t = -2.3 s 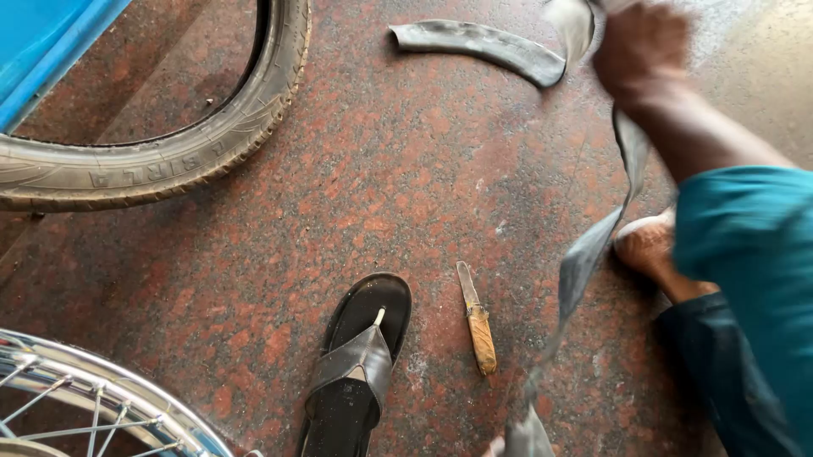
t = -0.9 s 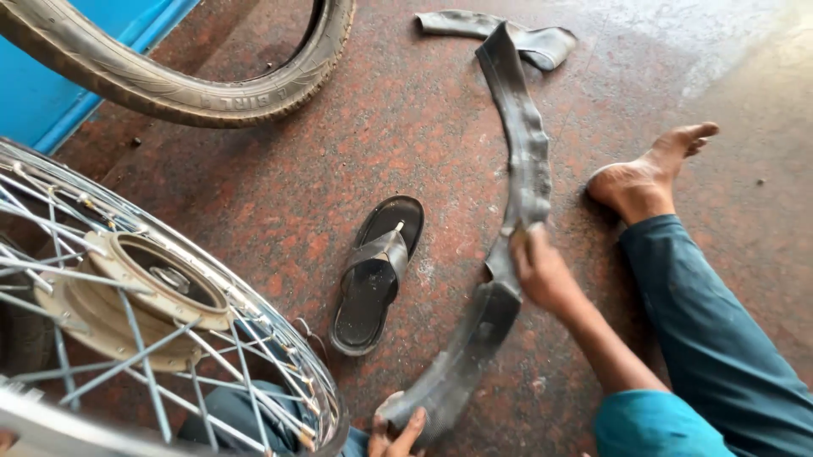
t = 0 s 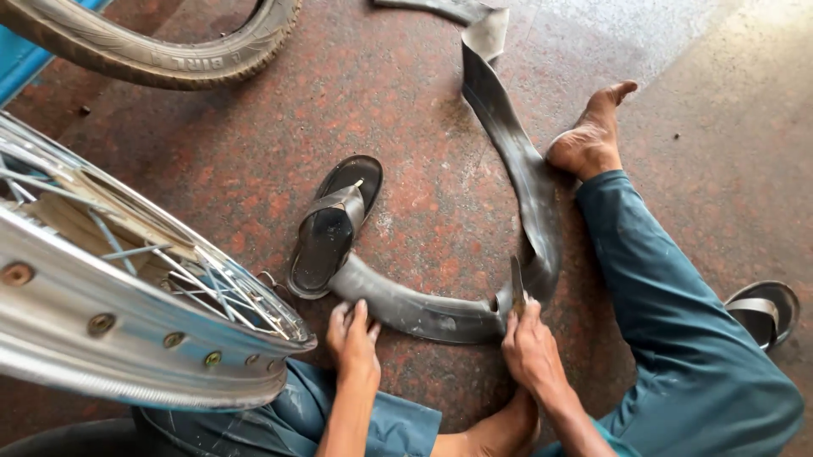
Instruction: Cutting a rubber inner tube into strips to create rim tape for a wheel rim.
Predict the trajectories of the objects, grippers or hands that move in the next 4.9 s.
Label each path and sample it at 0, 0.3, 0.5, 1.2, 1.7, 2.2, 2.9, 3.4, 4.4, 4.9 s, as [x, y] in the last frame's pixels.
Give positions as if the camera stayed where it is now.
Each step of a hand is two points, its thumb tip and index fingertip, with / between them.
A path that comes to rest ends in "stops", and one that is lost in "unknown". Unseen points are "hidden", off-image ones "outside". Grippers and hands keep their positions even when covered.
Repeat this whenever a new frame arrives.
black rubber inner tube: [528, 178] [536, 178] [539, 186] [562, 306] [576, 284] [572, 235] stops
wooden-handled knife: [518, 294] [543, 287] [548, 272] [573, 410] [732, 263] [516, 260] [478, 244] [478, 245] [466, 230] [487, 235]
left hand: [359, 306]/[353, 301] [377, 264]/[373, 260] [390, 254]/[386, 249] [409, 248]/[415, 240] [417, 230]/[419, 220] [428, 198]/[429, 192] [443, 207]/[445, 202] [444, 208]/[447, 203] [438, 207]/[439, 203] [434, 207]/[434, 199]
right hand: [512, 314]/[523, 313] [545, 315]/[552, 304] [546, 288]/[554, 281] [573, 434]/[584, 433] [444, 316]/[439, 289] [507, 281]/[505, 283] [470, 258]/[484, 262] [468, 258]/[486, 266] [457, 247]/[473, 251] [475, 247]/[490, 252]

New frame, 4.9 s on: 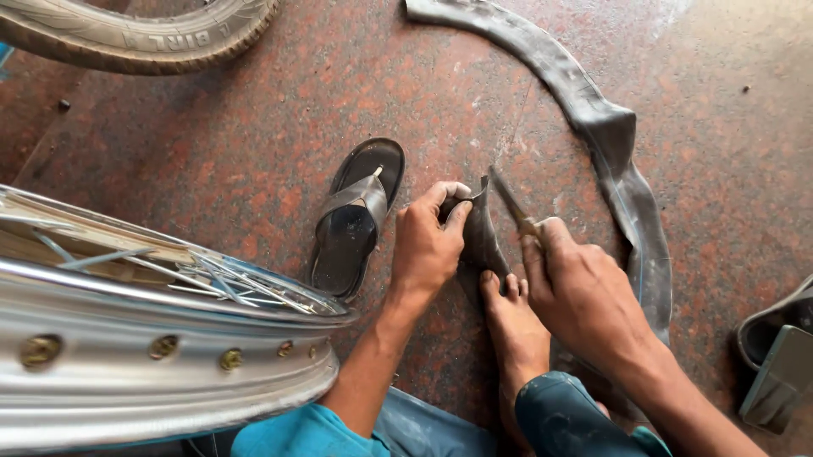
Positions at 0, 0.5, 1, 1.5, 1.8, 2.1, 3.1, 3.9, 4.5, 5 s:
wooden-handled knife: [523, 221] [500, 222] [503, 219] [501, 240] [507, 226] [505, 231] [536, 187] [533, 207] [545, 247] [531, 239]
left hand: [468, 200]/[467, 190] [472, 201]/[474, 193] [474, 205]/[476, 198] [466, 208]/[471, 197] [473, 211]/[476, 200] [473, 209]/[476, 199] [482, 222]/[482, 213] [499, 217]/[505, 219] [509, 224]/[507, 220] [503, 222]/[503, 214]
right hand: [525, 245]/[542, 249] [507, 246]/[528, 250] [503, 240]/[524, 250] [505, 250]/[526, 256] [508, 249]/[524, 255] [506, 251]/[523, 255] [522, 217]/[526, 209] [508, 231]/[515, 229] [549, 270]/[564, 281] [540, 269]/[557, 279]

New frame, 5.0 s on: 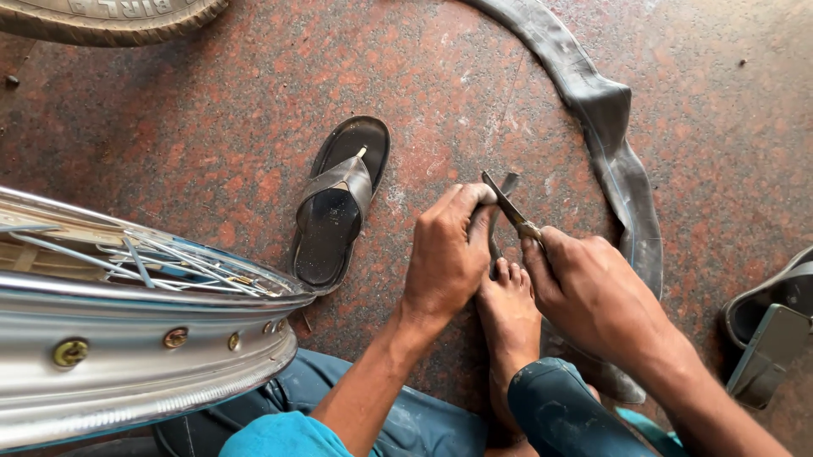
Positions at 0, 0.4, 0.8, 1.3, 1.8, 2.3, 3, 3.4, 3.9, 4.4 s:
wooden-handled knife: [522, 225] [517, 230] [517, 231] [494, 214] [543, 239] [497, 229] [479, 213] [472, 212] [554, 212] [502, 256]
left hand: [494, 207]/[494, 199] [483, 202]/[484, 194] [482, 200]/[483, 194] [475, 199]/[475, 196] [455, 192]/[453, 182] [462, 199]/[463, 193] [460, 205]/[461, 195] [458, 204]/[458, 194] [457, 202]/[455, 191] [452, 213]/[465, 195]
right hand: [531, 256]/[548, 266] [518, 251]/[533, 268] [509, 248]/[519, 261] [503, 251]/[516, 263] [539, 266]/[547, 272] [499, 252]/[516, 268] [485, 236]/[506, 257] [477, 239]/[492, 262] [538, 242]/[530, 246] [508, 280]/[516, 279]

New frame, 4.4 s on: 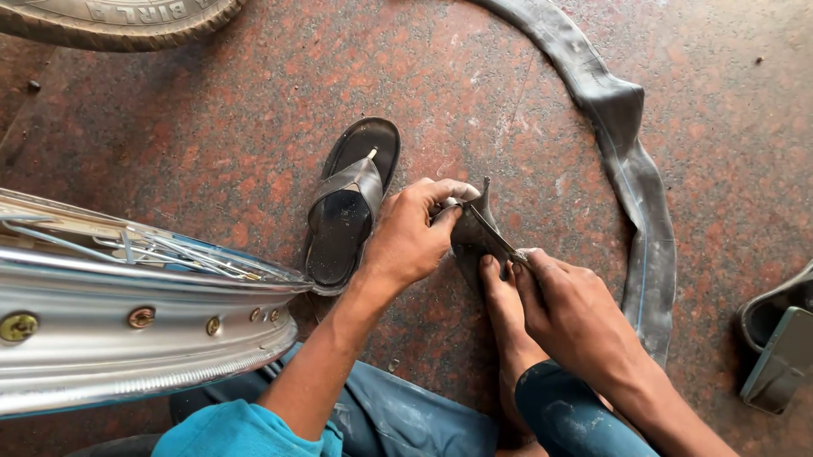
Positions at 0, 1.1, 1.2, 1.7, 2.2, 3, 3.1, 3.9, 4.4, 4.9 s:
black rubber inner tube: [645, 202] [647, 199] [647, 199] [651, 200] [655, 205] [652, 199] [651, 199] [659, 247] [671, 300] [684, 284]
wooden-handled knife: [511, 253] [505, 258] [503, 260] [494, 256] [496, 247] [494, 233] [495, 235] [646, 361] [659, 387] [616, 365]
left hand: [460, 210]/[473, 192] [486, 245]/[491, 235] [485, 245]/[486, 238] [479, 251]/[481, 238] [480, 249]/[488, 225] [484, 244]/[489, 226] [482, 241]/[493, 216] [456, 212]/[457, 208] [462, 247]/[453, 224] [457, 258]/[441, 220]
right hand: [516, 277]/[525, 277] [508, 289]/[528, 292] [504, 286]/[525, 292] [489, 275]/[517, 288] [496, 269]/[517, 270] [493, 257]/[512, 258] [492, 255]/[512, 257] [652, 374]/[649, 379] [628, 379]/[626, 379] [520, 258]/[533, 238]

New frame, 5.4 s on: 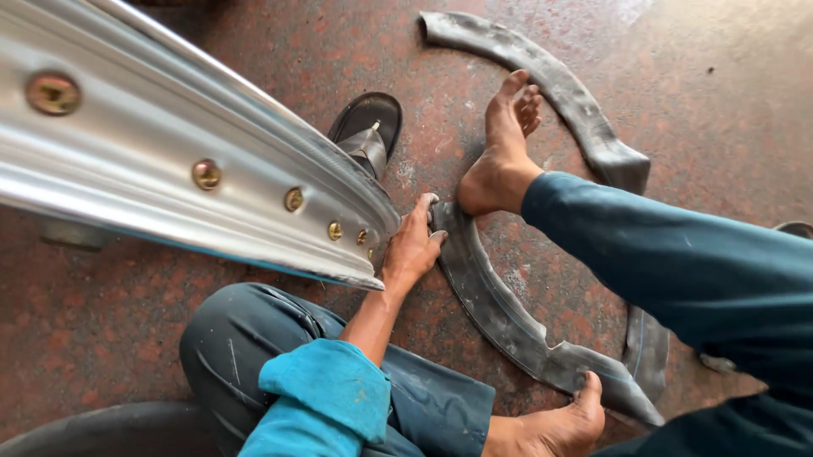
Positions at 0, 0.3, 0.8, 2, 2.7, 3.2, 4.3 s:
black rubber inner tube: [629, 182] [619, 205] [620, 211] [615, 201] [606, 210] [603, 209] [618, 217]
wooden-handled knife: [552, 284] [518, 253] [455, 222] [477, 279] [443, 215] [442, 218] [445, 229]
left hand: [445, 235]/[434, 200] [439, 215]/[428, 201] [431, 211]/[428, 205] [430, 219]/[425, 215] [423, 211]/[419, 206] stops
right hand: [512, 255]/[519, 245] [503, 268]/[505, 267] [459, 233]/[469, 242] [483, 294]/[489, 298] [446, 227]/[458, 236] [445, 227]/[459, 238] [449, 236]/[459, 247]

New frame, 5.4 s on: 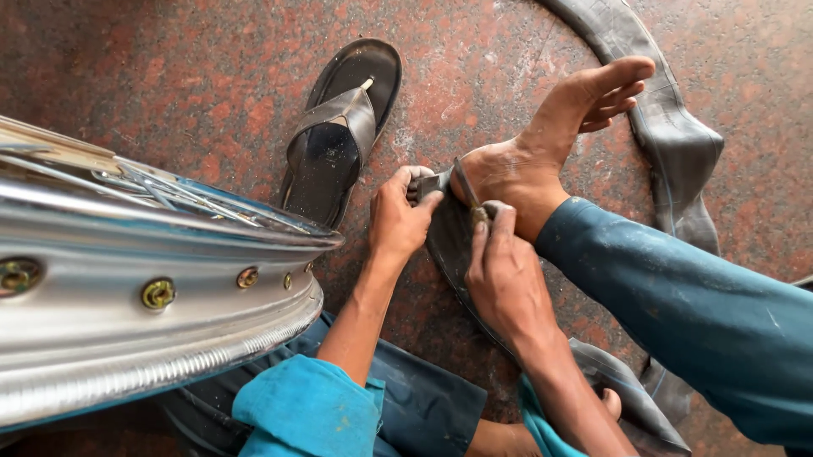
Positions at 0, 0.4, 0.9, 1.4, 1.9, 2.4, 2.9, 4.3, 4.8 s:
black rubber inner tube: [686, 218] [680, 214] [679, 207] [675, 215] [670, 212] [674, 213] [675, 218] [675, 211] [674, 211]
wooden-handled knife: [476, 209] [461, 198] [450, 189] [469, 217] [444, 196] [453, 203] [452, 210] [457, 206] [452, 210]
right hand: [481, 219]/[483, 223] [474, 217]/[470, 192] [461, 210]/[453, 189] [482, 235]/[480, 215] [457, 216]/[456, 203] [465, 231]/[464, 212] [466, 233]/[464, 214] [473, 237]/[467, 208] [471, 241]/[464, 210]

